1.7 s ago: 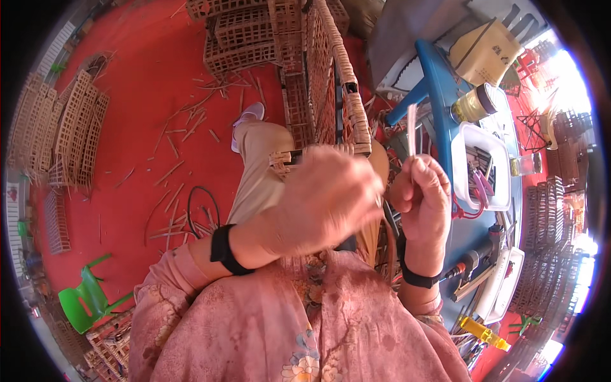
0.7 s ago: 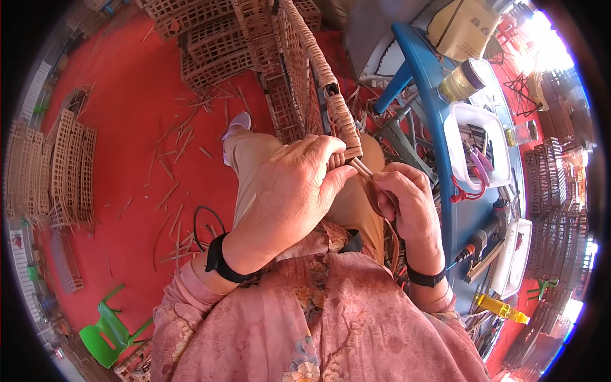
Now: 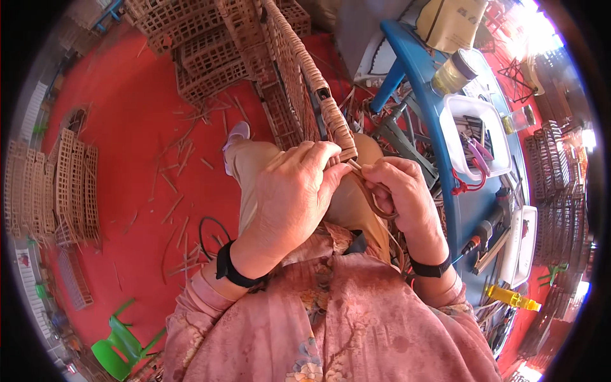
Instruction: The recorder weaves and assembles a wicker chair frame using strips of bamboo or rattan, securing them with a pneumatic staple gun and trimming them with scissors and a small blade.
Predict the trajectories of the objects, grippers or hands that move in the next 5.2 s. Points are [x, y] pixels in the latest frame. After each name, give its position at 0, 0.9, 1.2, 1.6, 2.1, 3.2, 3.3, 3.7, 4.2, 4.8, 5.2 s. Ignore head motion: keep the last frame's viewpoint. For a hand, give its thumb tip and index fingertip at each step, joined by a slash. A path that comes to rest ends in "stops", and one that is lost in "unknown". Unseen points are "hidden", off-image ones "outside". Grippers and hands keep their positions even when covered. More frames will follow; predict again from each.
woven wicker frame: [304, 95] [303, 95] [302, 96] [304, 100] [299, 101] [291, 103] [292, 104] [297, 102] [301, 101] [310, 94] [311, 108]
long rattan strips: [375, 199] [372, 200] [363, 204] [355, 204] [360, 206] [359, 177] [353, 151] [351, 124] [352, 113] [342, 80] [355, 165]
left hand: [343, 168]/[336, 153] [345, 166]/[338, 156] [343, 166]/[337, 153] [339, 168]/[334, 151] [337, 165]/[332, 146] [329, 172]/[325, 117] [328, 173]/[327, 120] [331, 178]/[332, 123] [332, 173]/[320, 166] [336, 176]/[327, 157] [350, 140]/[323, 145]
right hand: [369, 166]/[371, 185] [369, 160]/[368, 178] [361, 164]/[360, 182] [358, 164]/[363, 179] [364, 169]/[363, 183] [343, 125]/[343, 118] [365, 63]/[359, 60] outside [353, 51]/[328, 55] [357, 45]/[346, 38] [488, 163]/[492, 153]

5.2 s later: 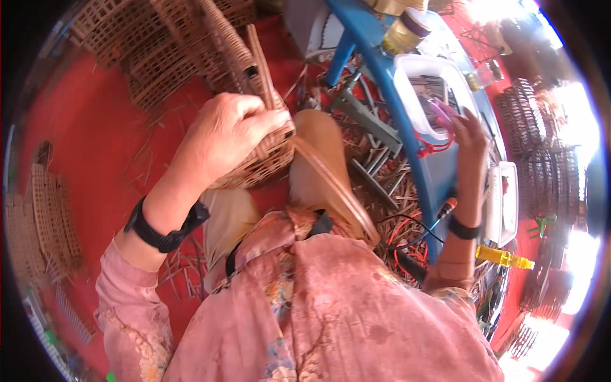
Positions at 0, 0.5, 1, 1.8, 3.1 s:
woven wicker frame: [241, 91] [229, 96] [227, 100] [221, 105] [214, 110]
long rattan strips: [296, 141] [298, 137] [311, 138] [299, 120] [282, 109]
pneumatic staple gun: [468, 199] [466, 178] [485, 191] [295, 174] [266, 172]
left hand: [284, 115]/[260, 126] [283, 111]/[268, 115] [281, 102]/[276, 115] [283, 155]/[264, 143] [278, 154]/[263, 141]
right hand: [454, 120]/[458, 110] [459, 173]/[482, 174] [486, 196]/[492, 186] [407, 231]/[405, 180] [382, 216]/[384, 196]

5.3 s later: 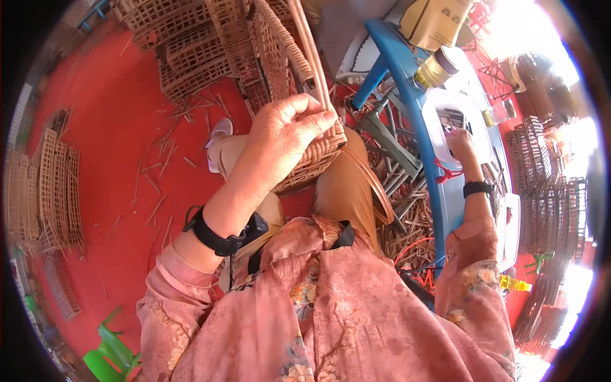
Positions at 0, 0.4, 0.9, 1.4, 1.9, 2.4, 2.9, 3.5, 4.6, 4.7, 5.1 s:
long rattan strips: [327, 105] [329, 112] [364, 162] [333, 89] [326, 98] [338, 91] [344, 86] [399, 225] [403, 184] [407, 178] [436, 160]
pink-handled scissors: [456, 141] [471, 70] [416, 71] [388, 133] [373, 135] [376, 129] [373, 129] [374, 134] [466, 137] [466, 138] [456, 142]
left hand: [333, 117]/[334, 123] [323, 83]/[327, 77] [295, 57]/[312, 38] [345, 104]/[342, 106] [342, 121]/[344, 126] [342, 116]/[342, 116] [348, 113]/[346, 111] [343, 190]/[357, 173] [348, 142]/[344, 129] [348, 132]/[340, 124] [349, 128]/[337, 127]
right hand: [444, 137]/[446, 138] [493, 103]/[483, 98] [440, 159]/[350, 71] [405, 154]/[393, 116] [391, 142]/[373, 114] [400, 139]/[374, 118] [398, 134]/[384, 118] [395, 133]/[396, 118] [456, 144]/[474, 137] [454, 143]/[472, 137] [409, 144]/[415, 128]

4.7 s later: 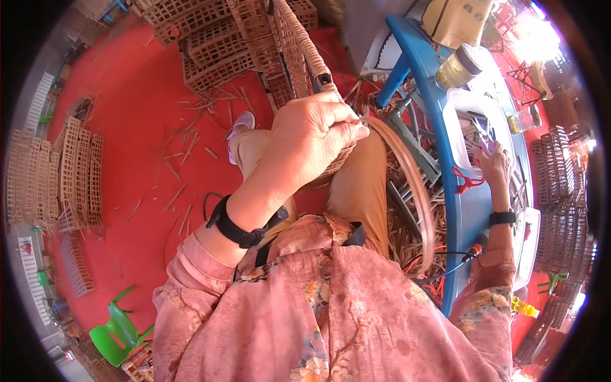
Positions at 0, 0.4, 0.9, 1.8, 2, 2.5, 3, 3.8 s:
woven wicker frame: [301, 81] [296, 90] [289, 93] [292, 104] [296, 103] [307, 102] [307, 105] [274, 122]
long rattan strips: [416, 183] [448, 166] [456, 156] [429, 169] [447, 157] [455, 151] [451, 155] [246, 266]
pink-handled scissors: [489, 143] [476, 146] stops
left hand: [355, 132]/[347, 123] [356, 128]/[345, 126] [348, 130]/[331, 127] [328, 132]/[315, 131] [340, 131]/[328, 129] [353, 129]/[342, 122] [347, 130]/[338, 128] [270, 156]/[266, 154]
right hand: [476, 149]/[496, 143] [424, 146]/[430, 130] [327, 164]/[340, 145] [312, 174]/[325, 151] [319, 173]/[330, 153] [331, 172]/[337, 156] [325, 173]/[339, 151] [324, 163]/[317, 167]

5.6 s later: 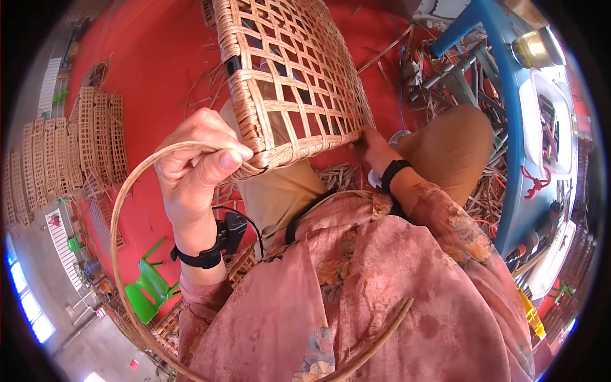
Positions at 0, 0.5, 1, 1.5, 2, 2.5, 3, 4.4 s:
woven wicker frame: [296, 81] [308, 72] [306, 72] [304, 72] [307, 74] [312, 76] [355, 65] [273, 42]
long rattan strips: [116, 263] [134, 273] [150, 298] [150, 299] [153, 291] [162, 291] [357, 243] hidden
left hand: [242, 160]/[242, 150] [272, 151]/[271, 144] [275, 149]/[276, 142] [273, 150]/[274, 146] [278, 152]/[278, 144] [293, 156]/[292, 144] [370, 103]/[371, 97] unknown
right hand: [357, 125]/[348, 127] [373, 119]/[368, 123] [366, 116]/[362, 123] [366, 118]/[362, 124] [361, 112]/[355, 121] [367, 123]/[362, 135] [377, 134]/[390, 109] [338, 79]/[363, 44]

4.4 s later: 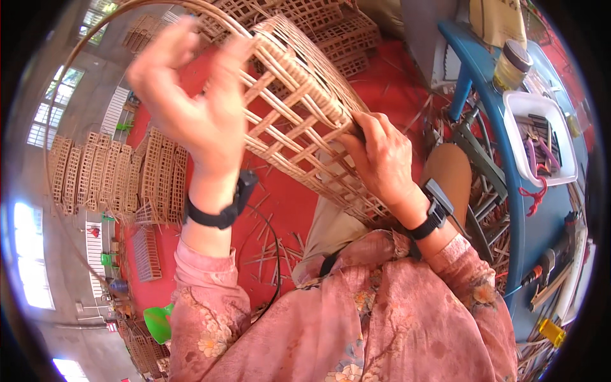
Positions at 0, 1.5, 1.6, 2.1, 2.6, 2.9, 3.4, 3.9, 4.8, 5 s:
woven wicker frame: [305, 119] [309, 110] [308, 111] [314, 125] [331, 125] [311, 128] [309, 133] [312, 119] [318, 124] [318, 125]
long rattan strips: [59, 81] [205, 146] [210, 146] [236, 142] [358, 83] [383, 61] [419, 52] [467, 28] [459, 58] [457, 54]
left hand: [234, 35]/[204, 29] [338, 125]/[349, 111] [339, 127]/[349, 113] [344, 113]/[342, 105] [288, 97]/[269, 89] [290, 34]/outside [308, 10]/[290, 10] outside/[300, 14] outside/[333, 3] outside/[327, 0]
right hand: [342, 139]/[353, 117] [349, 149]/[359, 123] [348, 148]/[357, 125] [350, 145]/[359, 124] [351, 126]/[369, 130] [361, 123]/[373, 112] [347, 111]/[358, 95] [356, 99]/[367, 93] [353, 58]/[358, 46] [354, 72]/[361, 48]

